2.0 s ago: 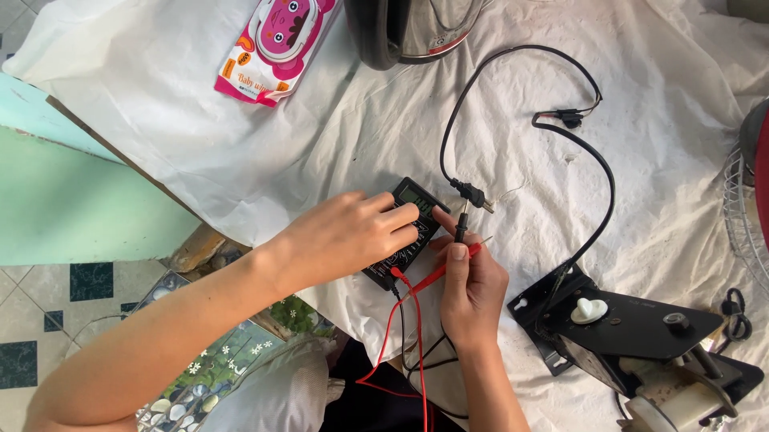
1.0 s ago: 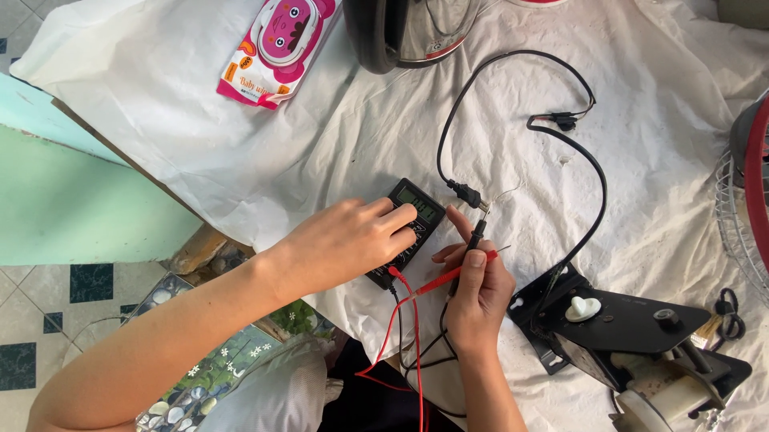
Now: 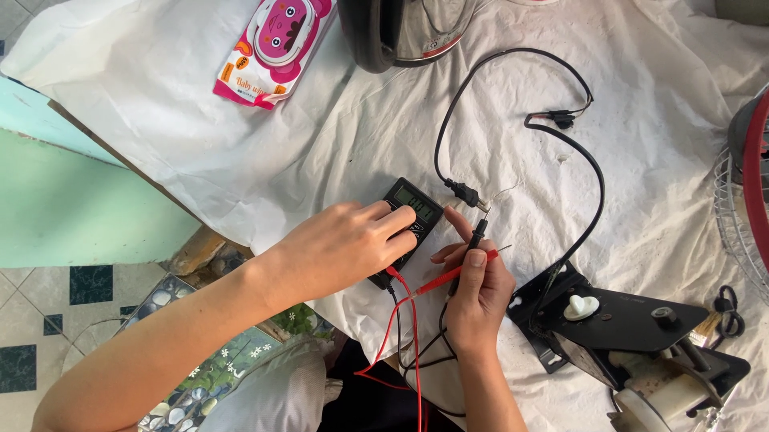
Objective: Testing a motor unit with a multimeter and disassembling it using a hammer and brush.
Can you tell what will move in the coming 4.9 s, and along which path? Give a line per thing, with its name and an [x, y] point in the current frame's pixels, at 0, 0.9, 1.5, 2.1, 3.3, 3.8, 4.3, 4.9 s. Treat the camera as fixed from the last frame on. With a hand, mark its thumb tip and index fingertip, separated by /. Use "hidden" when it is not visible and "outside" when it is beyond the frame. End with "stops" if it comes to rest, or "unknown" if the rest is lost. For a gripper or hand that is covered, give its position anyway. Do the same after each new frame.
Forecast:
left hand: [378, 229]/[393, 238] [377, 228]/[393, 236] [377, 228]/[395, 236] [376, 228]/[396, 236] [376, 226]/[395, 234] [382, 233]/[400, 235] [331, 326]/[342, 318] [395, 345]/[405, 337]

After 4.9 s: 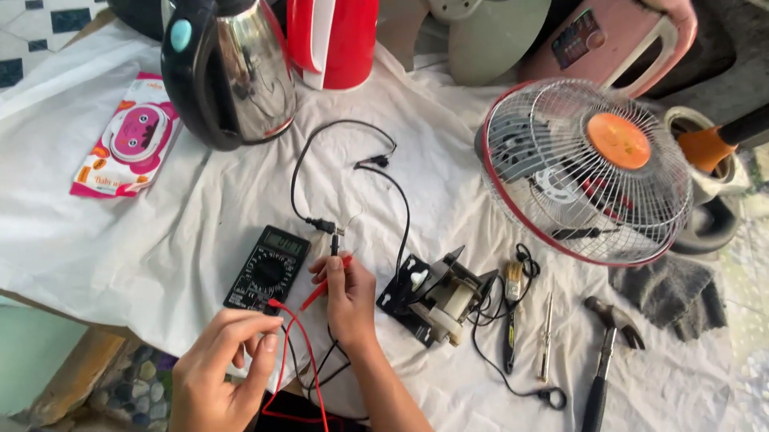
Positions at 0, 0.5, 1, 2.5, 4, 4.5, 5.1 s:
left hand: [269, 332]/[278, 325] [260, 327]/[269, 319] [216, 296]/[223, 287] [237, 285]/[244, 273] [243, 284]/[250, 273] stops

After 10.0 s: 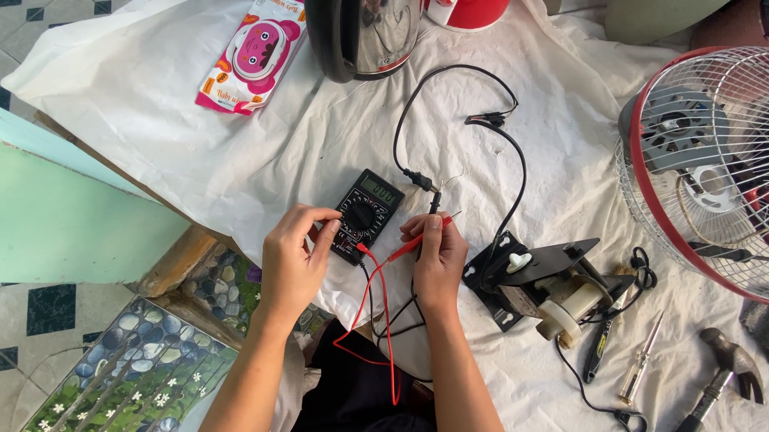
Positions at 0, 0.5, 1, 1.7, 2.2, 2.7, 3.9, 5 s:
red test probe: [421, 239] [419, 240] [415, 242] [410, 241] [406, 240] [412, 242] [397, 245] [401, 246]
black test probe: [431, 216] [430, 217] [426, 217] [419, 217] [415, 217] [424, 217] [402, 222] [407, 221]
left hand: [333, 219]/[339, 217] [339, 214]/[343, 207] [354, 221]/[353, 217] [352, 218]/[356, 222] [343, 211]/[355, 224] [340, 211]/[353, 225] [347, 227]/[354, 223] [364, 221]/[353, 225]
right hand: [435, 214]/[410, 234] [434, 214]/[406, 230] [428, 216]/[399, 221] [423, 215]/[400, 237] [417, 215]/[399, 235] [420, 216]/[404, 232] [409, 218]/[391, 249] [411, 218]/[393, 245]

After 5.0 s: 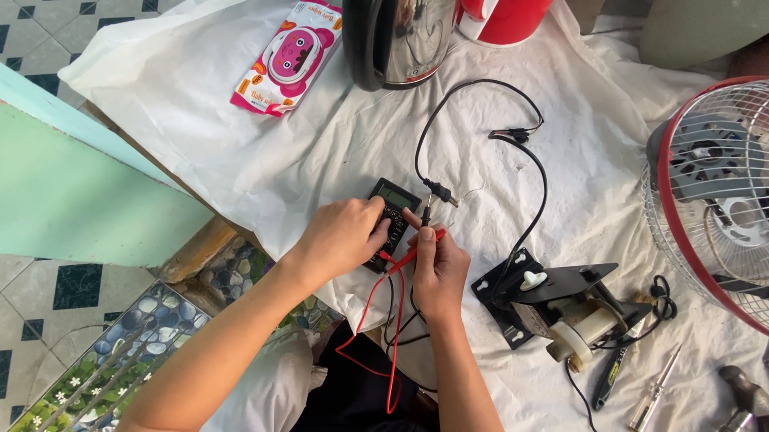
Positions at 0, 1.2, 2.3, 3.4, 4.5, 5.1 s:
black digital multimeter: [381, 224] [377, 205] stops
red test probe: [417, 252] [426, 262] [436, 266] [439, 315] [449, 335] [456, 348]
black test probe: [424, 228] [447, 256] [448, 267] [469, 277] [489, 375] [483, 373]
left hand: [382, 225]/[371, 228] [375, 183]/[369, 186] [439, 160]/[385, 182] [421, 344]/[417, 335] [459, 361]/[457, 356] [467, 369]/[468, 364]
right hand: [429, 226]/[409, 250] [431, 219]/[416, 241] [452, 220]/[427, 237] [448, 313]/[447, 315] [510, 410]/[498, 395] [506, 408]/[492, 391]

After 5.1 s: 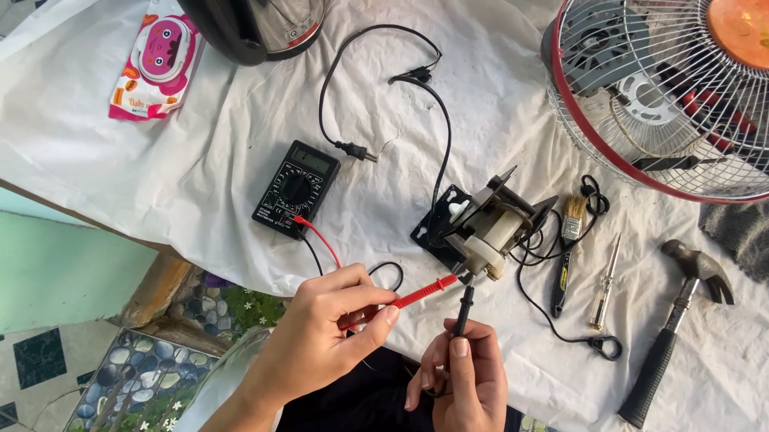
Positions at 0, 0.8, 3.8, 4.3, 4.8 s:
red test probe: [408, 299] [279, 218] [305, 90] stops
black test probe: [461, 319] [289, 190] [305, 83] stops
left hand: [396, 310]/[402, 306] [279, 259]/[305, 268] [188, 58]/[115, 10] [139, 43]/[101, 10] [245, 220]/[282, 207]
right hand: [460, 339]/[445, 328] [262, 226]/[272, 211] unknown

